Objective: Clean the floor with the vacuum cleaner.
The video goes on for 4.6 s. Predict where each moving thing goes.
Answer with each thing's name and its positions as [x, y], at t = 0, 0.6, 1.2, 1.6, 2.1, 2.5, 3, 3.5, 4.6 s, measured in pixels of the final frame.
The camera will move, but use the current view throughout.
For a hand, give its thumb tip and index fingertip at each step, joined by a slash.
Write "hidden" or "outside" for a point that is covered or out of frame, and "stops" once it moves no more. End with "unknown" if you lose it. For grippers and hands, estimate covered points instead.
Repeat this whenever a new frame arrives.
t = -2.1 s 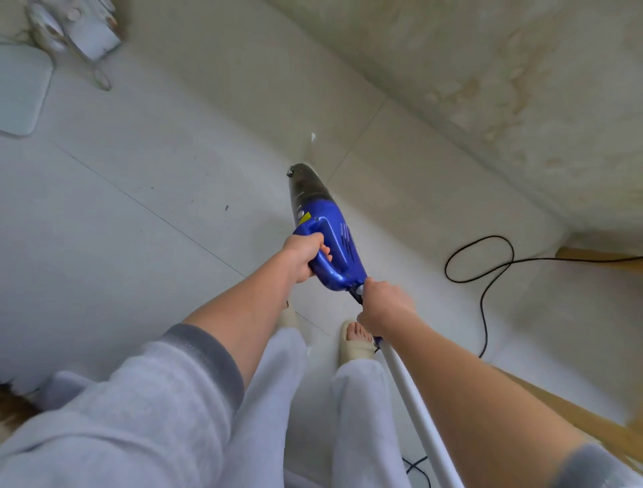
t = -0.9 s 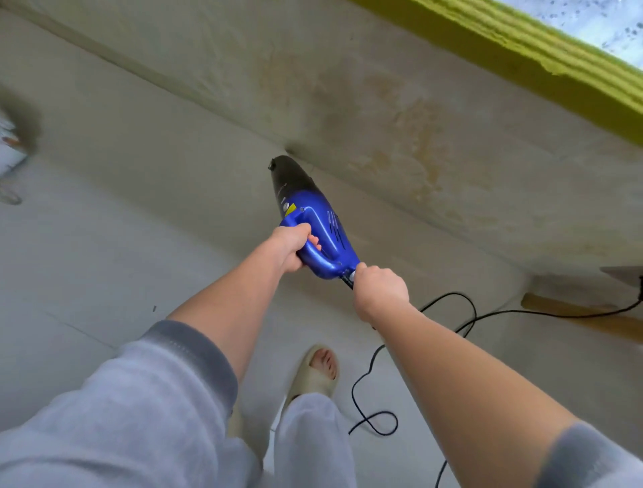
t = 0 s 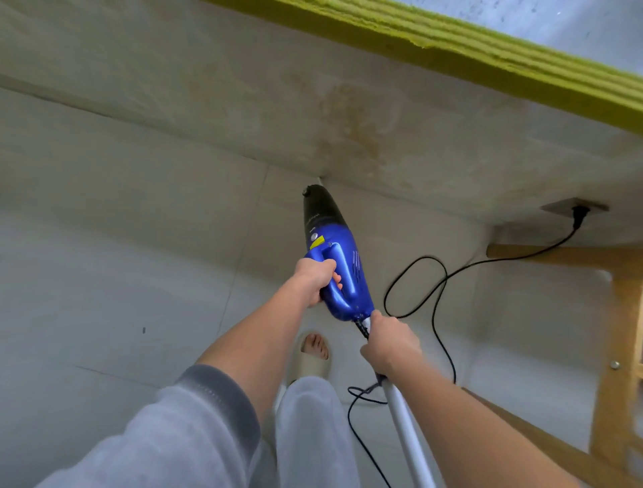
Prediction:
blue corded vacuum cleaner: [338, 252] [357, 260] [335, 273] [217, 327] [134, 437] outside [127, 417] [119, 421] [123, 484]
left hand: [328, 272]/[335, 273] [348, 276]/[357, 280] [331, 293]/[338, 294] [223, 345]/[224, 346] [151, 449]/[150, 450] outside [143, 432]/[139, 435] [144, 435]/[144, 425] outside/[149, 480]
right hand: [376, 341]/[376, 325] [387, 356]/[389, 339] [387, 364]/[384, 344] [291, 399]/[286, 383] outside/[216, 467] outside [219, 453]/[216, 432] [208, 421]/[206, 406] [215, 478]/[210, 461]

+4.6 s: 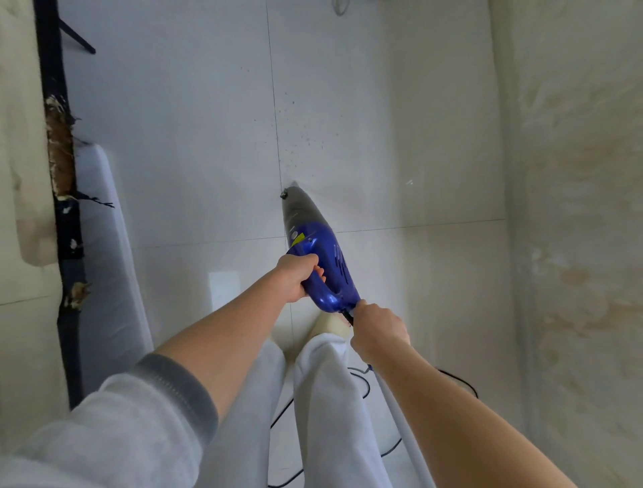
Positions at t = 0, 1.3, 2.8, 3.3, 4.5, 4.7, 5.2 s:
blue corded vacuum cleaner: [318, 248] [327, 212] [384, 199] [377, 222] [297, 268] [322, 288] [356, 317]
left hand: [317, 268]/[318, 264] [327, 235]/[327, 231] [374, 223]/[378, 219] [374, 245]/[376, 242] [294, 295]/[296, 287] [320, 313]/[322, 307] [349, 339]/[353, 334]
right hand: [370, 326]/[363, 310] [376, 284]/[375, 270] [416, 280]/[414, 267] [421, 307]/[415, 287] [349, 346]/[347, 323] [375, 378]/[370, 356] [394, 422]/[389, 397]

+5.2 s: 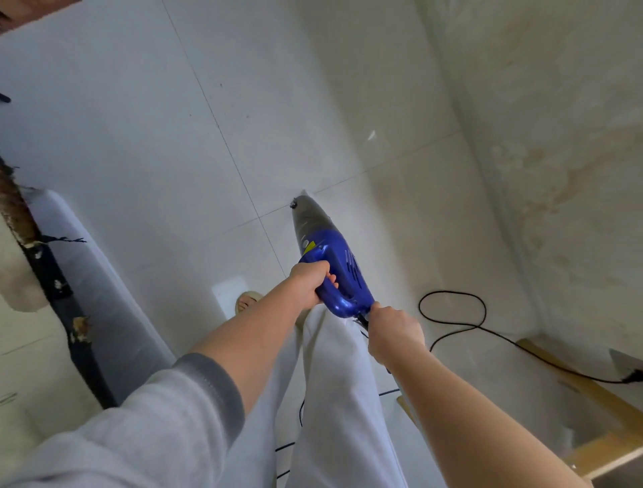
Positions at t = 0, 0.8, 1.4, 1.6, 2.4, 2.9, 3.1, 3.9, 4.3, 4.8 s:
blue corded vacuum cleaner: [328, 255] [364, 178] [280, 155] [253, 162] [152, 191] [122, 204] [135, 205] [217, 188] [175, 186] [139, 181]
left hand: [328, 277]/[330, 271] [364, 197]/[367, 195] [284, 176]/[286, 172] [259, 182]/[259, 176] [165, 213]/[166, 209] [136, 229]/[133, 225] [147, 230]/[143, 227] [221, 211]/[224, 205] [184, 210]/[185, 204] [149, 200]/[156, 197]
right hand: [385, 331]/[378, 313] [416, 251]/[405, 239] [338, 219]/[335, 205] [313, 219]/[309, 209] [217, 236]/[215, 228] [185, 249]/[184, 239] [200, 248]/[200, 236] [273, 245]/[273, 231] [245, 233]/[240, 223] [208, 224]/[206, 216]

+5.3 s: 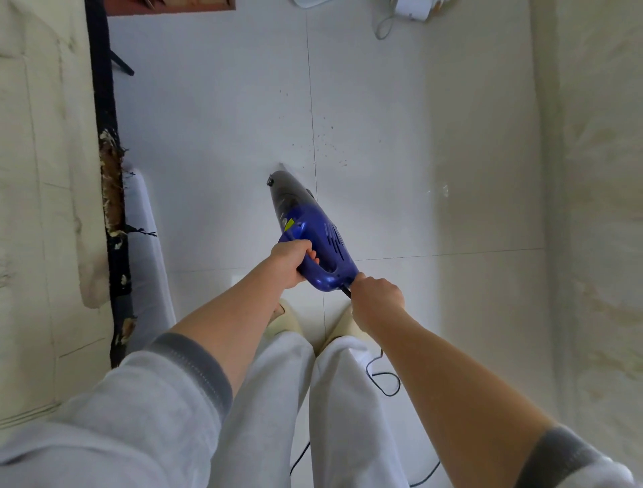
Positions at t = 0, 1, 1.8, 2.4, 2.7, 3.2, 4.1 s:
blue corded vacuum cleaner: [307, 228] [387, 235] [413, 236] [354, 228] [317, 221] [271, 210] [335, 203]
left hand: [312, 256]/[311, 251] [386, 261]/[384, 252] [408, 261]/[408, 254] [351, 252]/[352, 245] [318, 247]/[319, 240] [273, 235]/[273, 229] [333, 231]/[335, 224]
right hand: [366, 303]/[364, 285] [440, 312]/[436, 296] [453, 319]/[449, 305] [399, 307]/[396, 291] [369, 299]/[367, 282] [329, 277]/[323, 264] [390, 276]/[383, 262]

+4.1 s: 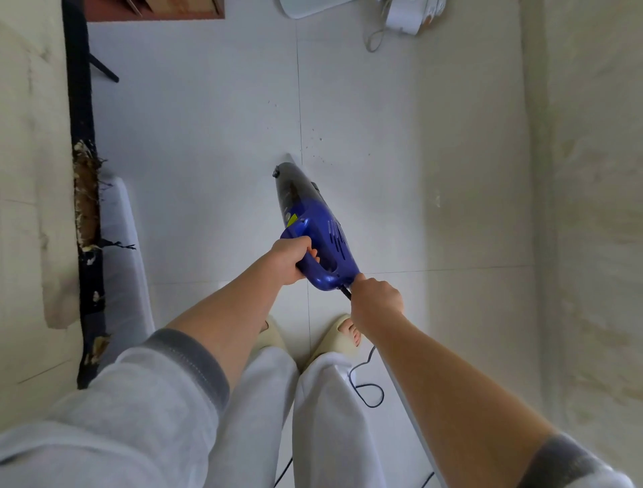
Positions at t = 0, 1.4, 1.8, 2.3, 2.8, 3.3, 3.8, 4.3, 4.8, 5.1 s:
blue corded vacuum cleaner: [312, 224] [432, 235] [425, 231] [333, 206] [279, 185] [235, 182] [245, 191] [320, 203] [376, 210] [356, 193]
left hand: [310, 253]/[312, 246] [422, 259]/[428, 255] [416, 256]/[421, 251] [328, 234]/[331, 227] [278, 214]/[281, 207] [234, 207]/[237, 203] [238, 213]/[241, 209] [314, 228]/[317, 225] [376, 232]/[376, 232] [354, 219]/[356, 217]
right hand: [368, 303]/[362, 286] [466, 322]/[460, 303] [459, 323]/[451, 304] [369, 296]/[367, 278] [320, 275]/[320, 257] [279, 260]/[278, 247] [285, 275]/[281, 261] [355, 288]/[353, 275] [425, 291]/[417, 274] [408, 272]/[399, 257]

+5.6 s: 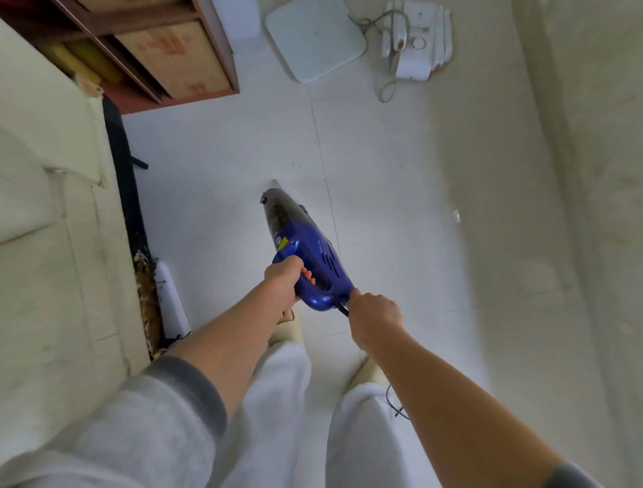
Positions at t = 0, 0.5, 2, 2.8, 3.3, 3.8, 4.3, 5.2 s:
blue corded vacuum cleaner: [303, 247] [281, 227] [377, 250] [485, 267] [464, 258] [511, 239] [495, 235] [484, 217]
left hand: [301, 275]/[305, 269] [278, 250]/[281, 244] [369, 276]/[369, 269] [476, 292]/[479, 288] [456, 282]/[459, 278] [501, 262]/[507, 259] [486, 261]/[491, 258] [481, 241]/[482, 238]
right hand: [366, 316]/[358, 297] [331, 306]/[327, 287] [424, 335]/[415, 315] [545, 353]/[526, 334] [521, 335]/[507, 317] [562, 322]/[544, 303] [554, 310]/[534, 293] [542, 294]/[523, 277]

